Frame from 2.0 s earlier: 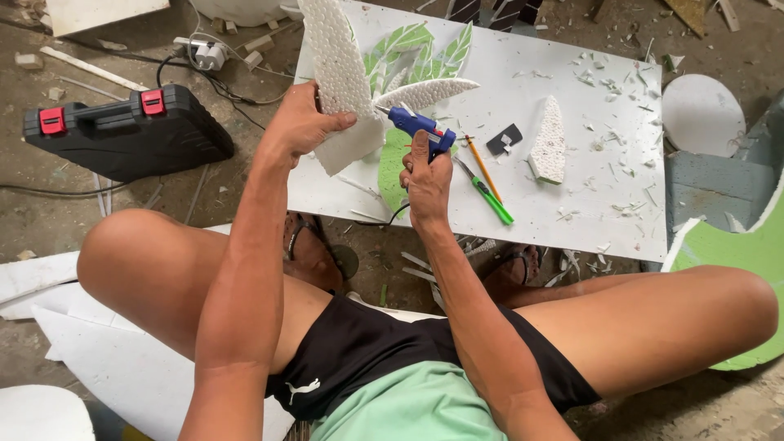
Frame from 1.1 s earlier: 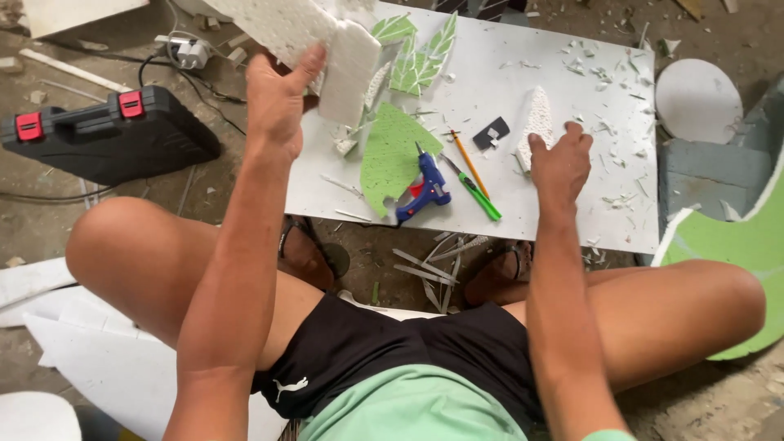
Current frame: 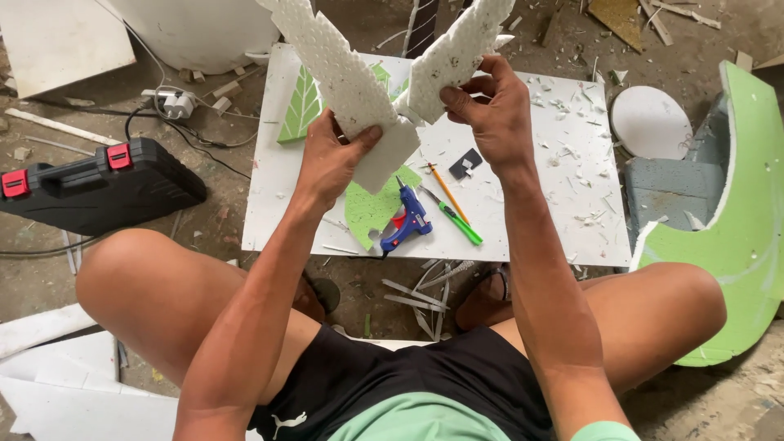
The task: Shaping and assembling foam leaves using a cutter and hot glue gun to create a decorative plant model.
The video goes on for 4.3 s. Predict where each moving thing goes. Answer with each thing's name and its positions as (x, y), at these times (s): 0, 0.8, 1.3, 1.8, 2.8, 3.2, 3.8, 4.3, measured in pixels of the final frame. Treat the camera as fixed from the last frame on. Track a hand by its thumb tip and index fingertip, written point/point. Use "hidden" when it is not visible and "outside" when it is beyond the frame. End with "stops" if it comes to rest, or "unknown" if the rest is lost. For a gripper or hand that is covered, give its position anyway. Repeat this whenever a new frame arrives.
green and white foam leaf assembly: (355, 98) (363, 97) (355, 93) (349, 87) (322, 81) (328, 84) (316, 86) (315, 85)
single foam leaf with white back: (453, 55) (426, 65) (415, 64) (407, 51) (380, 35) (390, 38) (382, 42) (382, 45)
left hand: (384, 137)/(369, 115) (389, 139)/(376, 120) (385, 133)/(368, 107) (374, 127)/(359, 101) (370, 106)/(340, 87) (379, 111)/(346, 93) (373, 112)/(342, 93) (374, 110)/(331, 88)
right hand: (442, 94)/(458, 64) (430, 104)/(430, 61) (419, 92)/(427, 39) (416, 84)/(437, 33) (449, 76)/(455, 70) (435, 65)/(489, 14) (405, 78)/(407, 46) (401, 82)/(407, 46)

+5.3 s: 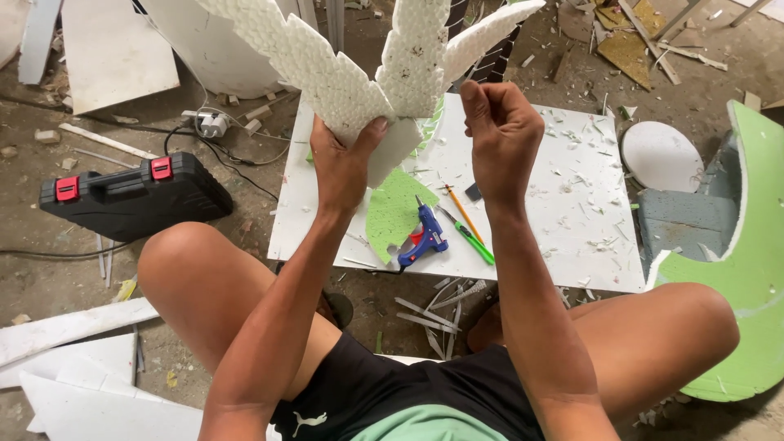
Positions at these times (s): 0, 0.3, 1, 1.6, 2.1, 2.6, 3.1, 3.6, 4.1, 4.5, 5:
green and white foam leaf assembly: (345, 98) (324, 93) (347, 150) (387, 166) stops
single foam leaf with white back: (414, 55) (366, 56) (382, 117) (434, 154) stops
blue hot glue gun: (428, 234) (428, 234) (428, 234) (428, 234) (428, 234) (428, 234) (434, 188) (448, 217) (474, 336) (533, 255) (452, 209)
long translucent glue stick: hidden hidden hidden hidden (143, 292) (117, 259) (37, 158) (444, 92) (390, 210) (441, 98) (523, 122)
left hand: (382, 126)/(360, 97) (353, 106)/(330, 86) (370, 158)/(362, 160) (243, 147)/(228, 149) (186, 295)/(177, 285) (193, 290)/(183, 291) (97, 166)/(88, 153) (421, 177)/(424, 172) (382, 231)/(387, 236) (439, 173)/(441, 167) (478, 177)/(492, 174)
right hand: (463, 91)/(466, 109) (476, 164)/(482, 174) (404, 305)/(417, 309) (449, 321)/(456, 318) (440, 327)/(437, 315) (493, 324)/(499, 327) (417, 198)/(421, 232) (430, 235)/(454, 215) (462, 364)/(462, 342) (531, 278)/(522, 263) (451, 230)/(453, 214)

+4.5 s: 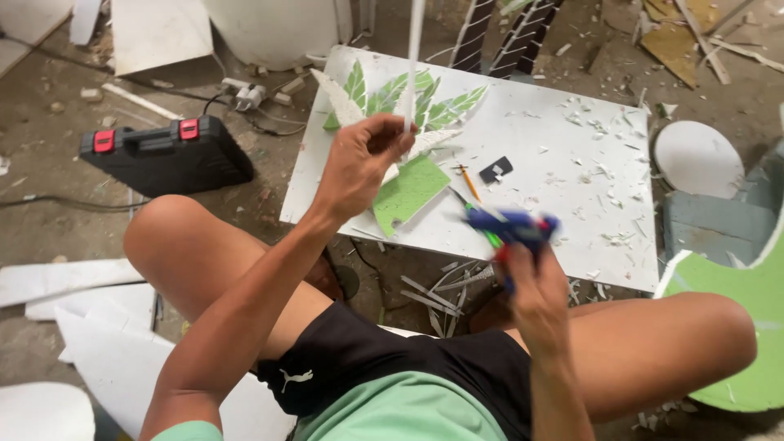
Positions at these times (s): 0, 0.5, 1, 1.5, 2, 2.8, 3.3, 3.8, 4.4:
green and white foam leaf assembly: (347, 110) (347, 110) (347, 110) (347, 110) (347, 110) (347, 110) (358, 125) (386, 111) (408, 71)
single foam leaf with white back: (403, 100) (403, 100) (403, 100) (403, 100) (403, 100) (403, 100) (403, 100) (434, 87) outside
blue hot glue gun: (514, 229) (435, 181) (462, 141) (533, 217) (515, 157) (572, 104) (549, 111) (505, 136) (466, 116)
long translucent glue stick: (413, 61) (484, 78) (551, 124) (621, 307) (582, 246) (654, 183) (622, 184) (597, 174) (574, 147)
left hand: (414, 138)/(419, 134) (447, 140)/(460, 137) (399, 171)/(396, 175) (335, 272)/(338, 278) (173, 144)/(170, 142) (263, 81)/(270, 90) (383, 177)/(327, 138) (387, 184)/(356, 118) (409, 157)/(372, 98)
right hand: (505, 248)/(501, 236) (428, 197)/(433, 183) (448, 172)/(454, 148) (512, 243)/(543, 188) (511, 177)/(521, 151) (562, 113)/(577, 94) (548, 116)/(560, 103) (505, 141)/(502, 135) (466, 123)/(462, 127)

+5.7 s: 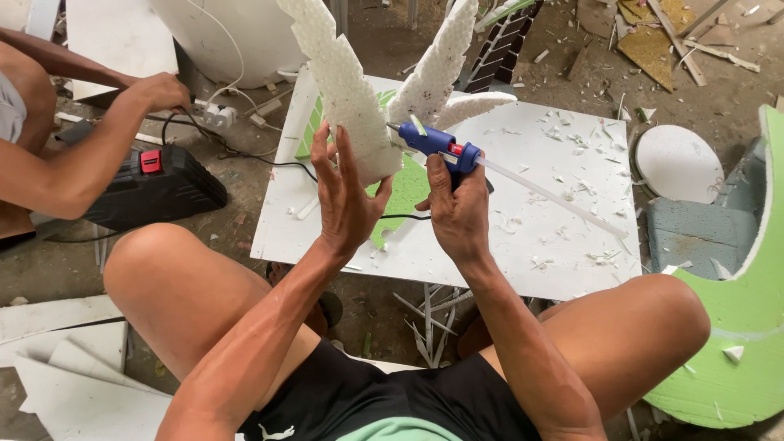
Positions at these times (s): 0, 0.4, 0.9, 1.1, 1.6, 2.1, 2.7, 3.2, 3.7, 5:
green and white foam leaf assembly: (355, 116) (312, 95) (301, 70) (343, 78) (422, 100) (430, 106) (435, 103) (427, 92) (383, 86) (420, 146)
single foam leaf with white back: (435, 67) (366, 41) (357, 12) (421, 29) (529, 87) (542, 82) (553, 79) (554, 51) (476, 39) (432, 39)
blue hot glue gun: (439, 147) (461, 184) (438, 242) stops
long translucent glue stick: (551, 196) (524, 231) (498, 299) (498, 299) (498, 299) (498, 299) (498, 299) (498, 299) (498, 299) hidden
left hand: (388, 172)/(345, 126) (355, 138)/(292, 92) (362, 129)/(304, 75) (388, 146)/(346, 92) (427, 183)/(410, 137) (429, 182)/(416, 141) (435, 183)/(414, 142) (435, 163)/(407, 124) (431, 161)/(359, 105) (403, 176)/(400, 136)
right hand: (433, 157)/(438, 161) (469, 181)/(455, 181) (458, 240)/(456, 252) (511, 149)/(532, 128) (507, 122)/(515, 102) (504, 120)/(504, 114) (510, 119)/(508, 112) (474, 151)/(459, 108) (508, 165)/(486, 182) (437, 184)/(492, 129)

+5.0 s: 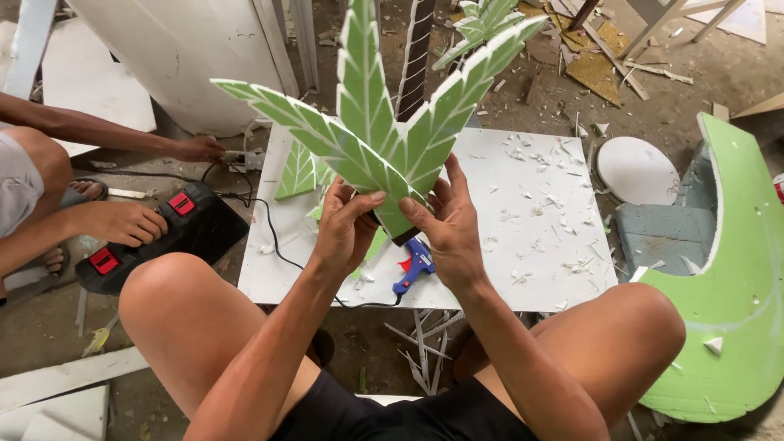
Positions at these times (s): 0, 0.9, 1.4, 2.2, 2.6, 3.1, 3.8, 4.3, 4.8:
green and white foam leaf assembly: (374, 169) (363, 162) (379, 171) (399, 174) (396, 169) (368, 165) (374, 163) (376, 159) (380, 156)
single foam leaf with white back: (364, 80) (361, 87) (412, 99) (436, 107) (433, 103) (387, 93) (403, 92) (408, 91) (417, 95)
left hand: (374, 198)/(367, 162) (371, 173)/(358, 147) (401, 191)/(386, 161) (415, 196)/(404, 170) (415, 191)/(404, 167) (380, 172)/(368, 149) (376, 173)/(352, 140) (375, 173)/(355, 140) (393, 184)/(363, 146)
right hand: (400, 201)/(447, 147) (395, 201)/(428, 147) (430, 166)/(451, 150) (432, 163)/(458, 154) (429, 161)/(451, 156) (427, 165)/(438, 149) (429, 162)/(441, 146) (431, 161)/(441, 148) (419, 156)/(436, 146)

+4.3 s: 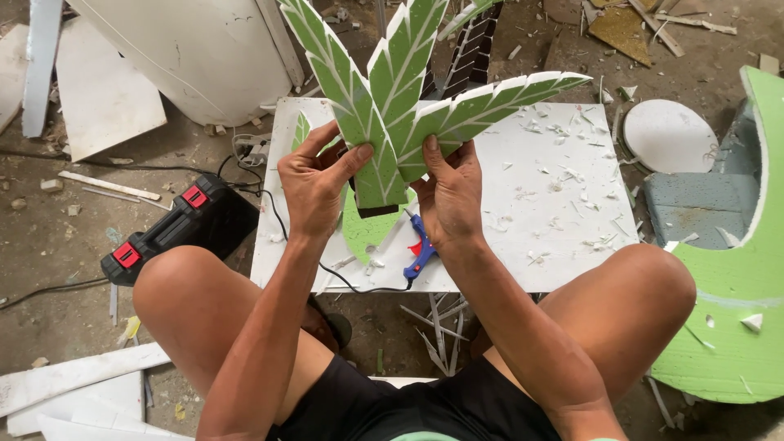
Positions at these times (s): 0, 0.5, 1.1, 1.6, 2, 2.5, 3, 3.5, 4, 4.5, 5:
green and white foam leaf assembly: (372, 137) (376, 133) (367, 143) (366, 146) (373, 143) (376, 143) (370, 141) (364, 141) (295, 94) (286, 128) (301, 144)
single foam leaf with white back: (403, 61) (412, 65) (387, 70) (393, 74) (409, 72) (414, 73) (413, 68) (399, 71) (343, 56) (354, 103) (365, 135)
blue hot glue gun: (421, 247) (421, 247) (421, 247) (421, 247) (421, 247) (421, 247) (421, 247) (421, 247) (421, 247) (405, 233) (463, 238)
long translucent glue stick: hidden hidden hidden hidden hidden hidden hidden hidden (475, 291) (469, 288) (549, 331)
left hand: (371, 151)/(349, 118) (389, 162)/(356, 123) (383, 158)/(341, 93) (385, 162)/(357, 117) (399, 168)/(370, 117) (402, 171)/(375, 118) (389, 166)/(372, 131) (368, 157)/(359, 134) (301, 151)/(278, 117) (303, 153)/(304, 137) (313, 166)/(328, 163)
right hand: (430, 137)/(443, 122) (417, 132)/(438, 121) (427, 140)/(430, 123) (428, 140)/(435, 127) (412, 136)/(437, 124) (413, 137)/(447, 128) (408, 140)/(444, 127) (398, 149)/(438, 130) (424, 166)/(435, 151) (410, 236)/(421, 258) (492, 220)/(512, 204)

